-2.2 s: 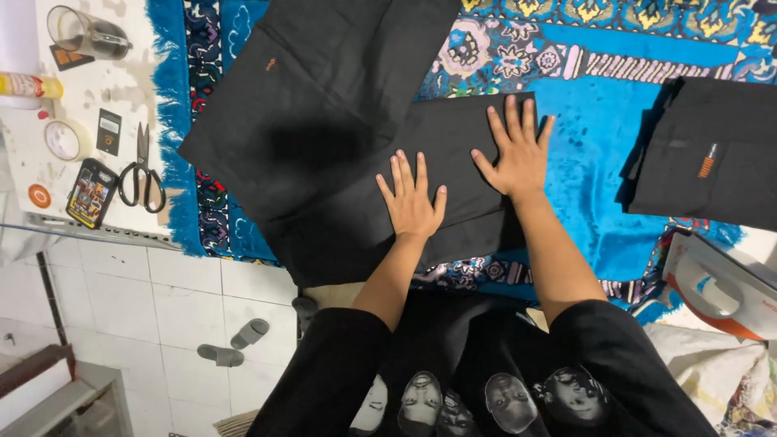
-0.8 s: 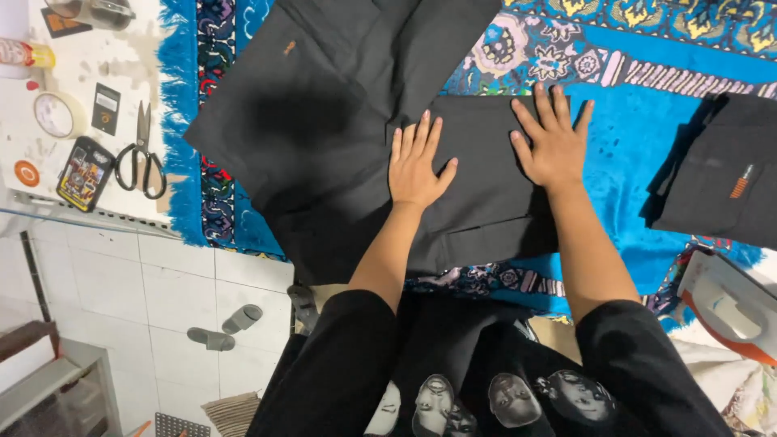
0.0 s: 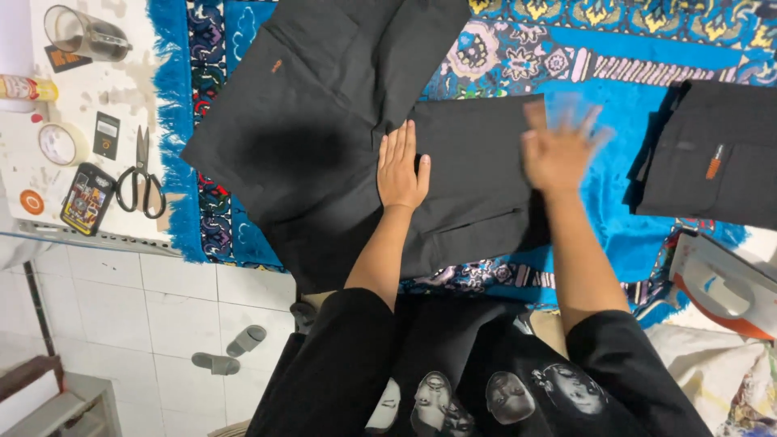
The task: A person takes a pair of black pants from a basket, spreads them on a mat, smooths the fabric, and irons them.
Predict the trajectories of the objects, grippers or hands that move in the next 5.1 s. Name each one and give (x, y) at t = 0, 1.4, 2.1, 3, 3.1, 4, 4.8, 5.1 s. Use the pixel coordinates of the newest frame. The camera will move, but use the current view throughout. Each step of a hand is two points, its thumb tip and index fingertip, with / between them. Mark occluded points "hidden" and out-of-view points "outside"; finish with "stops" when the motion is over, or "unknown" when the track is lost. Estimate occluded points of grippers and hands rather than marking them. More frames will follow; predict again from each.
white spray bottle: hidden hidden outside outside outside (466, 315) (460, 317) (418, 321)
left hand: (426, 157)/(410, 122) (443, 173)/(431, 144) (473, 267)/(474, 233) (469, 268)/(476, 235) (468, 276)/(470, 237) (315, 273)/(296, 259) (315, 273)/(311, 260) (315, 274)/(308, 256)
right hand: (525, 134)/(536, 117) (500, 205)/(513, 172) (524, 261)/(538, 236) outside outside (457, 287)/(469, 271) (472, 283)/(481, 281) (413, 293)/(422, 284)

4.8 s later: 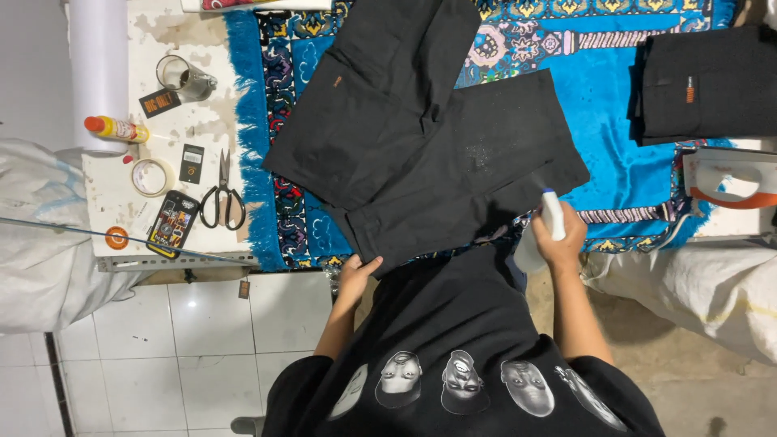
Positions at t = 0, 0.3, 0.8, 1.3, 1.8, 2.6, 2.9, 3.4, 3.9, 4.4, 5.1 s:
white spray bottle: (539, 237) (504, 248) (556, 231) (592, 260) outside outside outside outside hidden hidden hidden
white and orange iron: (732, 180) (732, 180) (732, 180) (732, 180) (732, 180) (732, 180) (750, 155) (528, 135) (515, 141) (493, 110) (493, 128)
left hand: (386, 255)/(377, 249) (385, 257)/(372, 247) (383, 257)/(369, 248) (383, 257)/(357, 254) (484, 233)/(476, 205) (511, 234)/(502, 200) (503, 236)/(502, 202) (501, 238)/(499, 206) (495, 245)/(495, 211) (496, 245)/(495, 212) (443, 223)/(417, 208)
right hand: (537, 215)/(544, 211) (489, 236)/(495, 225) (557, 209)/(564, 209) (590, 246)/(611, 237) outside (716, 199)/(769, 195) (738, 180)/(762, 175) (537, 147)/(528, 129) (528, 144)/(522, 131) (507, 108)/(498, 90) (510, 130)/(490, 118)

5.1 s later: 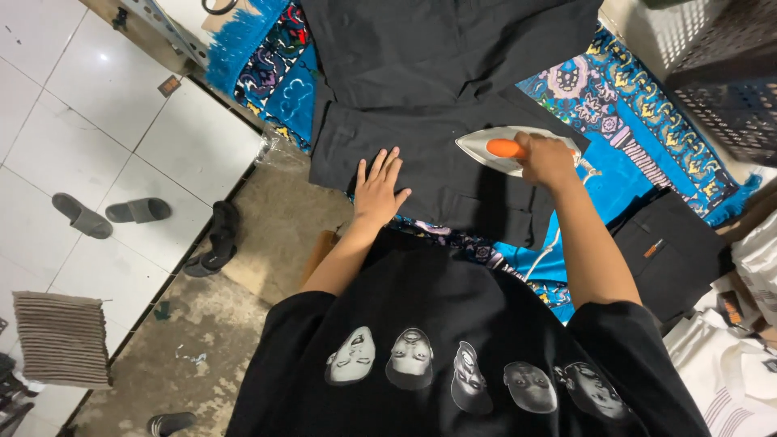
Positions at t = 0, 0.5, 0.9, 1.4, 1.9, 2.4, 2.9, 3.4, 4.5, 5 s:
white and orange iron: (512, 152) (515, 141) (506, 139) (498, 133) (529, 162) (557, 141) (507, 183) (508, 174) (539, 191) (513, 188)
left hand: (409, 190)/(399, 160) (407, 195)/(393, 155) (407, 196)/(392, 155) (407, 195)/(392, 154) (407, 194)/(392, 154) (407, 193)/(391, 154) (426, 181)/(423, 144) (447, 168)/(450, 137) (449, 189)/(446, 141) (451, 171)/(446, 140)
right hand: (524, 165)/(518, 141) (518, 150)/(524, 131) (512, 150)/(518, 131) (502, 141)/(505, 120) (542, 170)/(545, 156) (569, 143)/(580, 124) (511, 196)/(511, 184) (519, 185)/(522, 176) (551, 204)/(551, 200) (515, 209)/(514, 205)

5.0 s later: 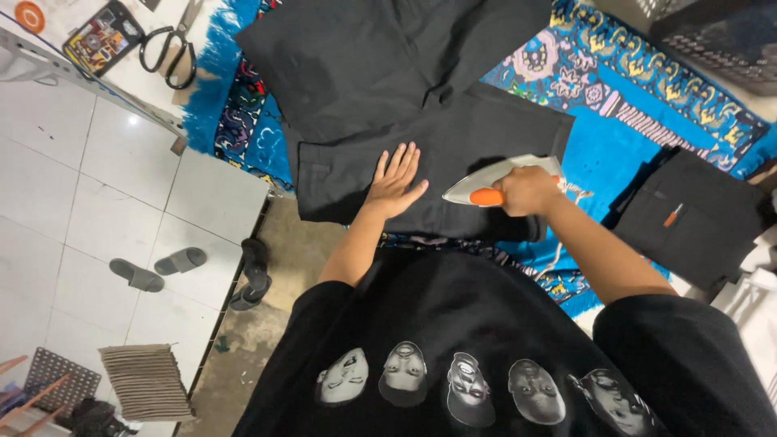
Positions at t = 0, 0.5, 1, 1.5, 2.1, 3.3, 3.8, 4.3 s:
white and orange iron: (500, 183) (492, 173) (506, 122) (515, 139) (497, 175) (613, 274) (617, 288) (626, 302)
left hand: (428, 183)/(419, 152) (429, 191)/(418, 151) (419, 197)/(419, 153) (417, 199)/(419, 153) (413, 189)/(418, 153) (470, 251)/(481, 199) (465, 242)/(483, 208) (484, 243)/(501, 213)
right hand: (506, 205)/(506, 200) (505, 192)/(512, 184) (514, 124)/(519, 112) (532, 139)/(536, 140) (500, 189)/(507, 182) (600, 265)/(622, 266) (593, 280)/(614, 280) (605, 295)/(623, 300)

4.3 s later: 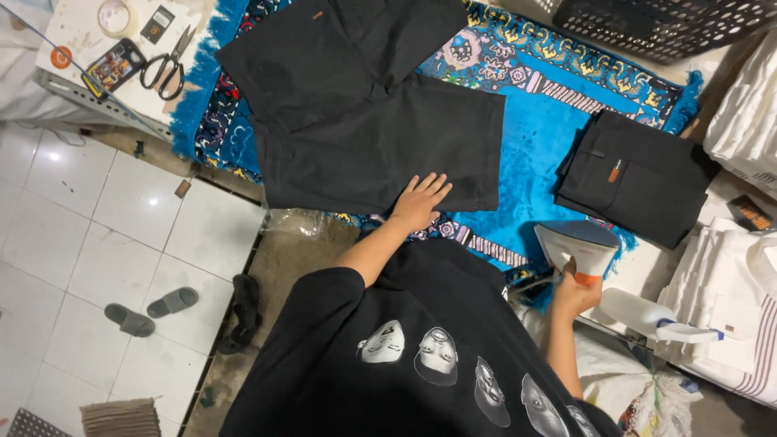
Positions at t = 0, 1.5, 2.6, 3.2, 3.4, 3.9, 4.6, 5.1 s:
black short pants: (362, 104) (359, 108) (377, 104) (411, 108) (412, 109) (409, 122) (407, 129) (405, 135)
white and orange iron: (577, 250) (573, 249) (573, 249) (573, 249) (573, 249) (451, 242) (453, 230) (462, 224)
left hand: (438, 214)/(450, 184) (271, 187)/(264, 184) (316, 218)/(322, 218) (383, 229)/(380, 231) (385, 230)/(382, 229) (387, 239)/(384, 239) (382, 246)/(380, 245) (383, 247)/(380, 248)
right hand: (567, 262)/(585, 264) (479, 193)/(492, 196) (555, 123)/(570, 125) (523, 275)/(547, 288) (569, 258)/(608, 291) (466, 258)/(473, 236) (468, 243)/(469, 225) (479, 241)/(477, 221)

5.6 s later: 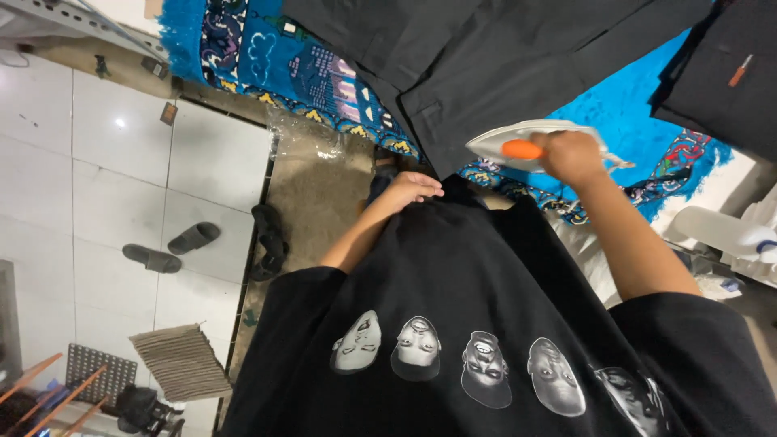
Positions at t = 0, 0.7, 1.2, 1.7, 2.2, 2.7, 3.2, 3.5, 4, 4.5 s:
black short pants: (474, 34) (474, 29) (470, 21) outside outside outside (465, 3) (450, 5) (433, 8) (412, 7)
white and orange iron: (528, 146) (511, 170) (496, 178) (618, 175) (748, 152) (700, 185) (701, 186) (697, 180) stops
left hand: (438, 192)/(440, 186) (455, 168)/(449, 166) (449, 175)/(439, 167) (449, 151)/(453, 147) (458, 156)/(448, 145) (461, 138)/(424, 138) (362, 131)/(358, 121) (307, 126)/(316, 108) (331, 134)/(327, 134) (341, 144)/(355, 149)
right hand: (544, 153)/(534, 140) (525, 186)/(532, 173) (502, 193)/(503, 178) (623, 182)/(628, 177) (710, 166)/(749, 160) (645, 192)/(664, 185) (634, 199)/(668, 195) (590, 213)/(584, 219) (542, 140)/(570, 143) outside

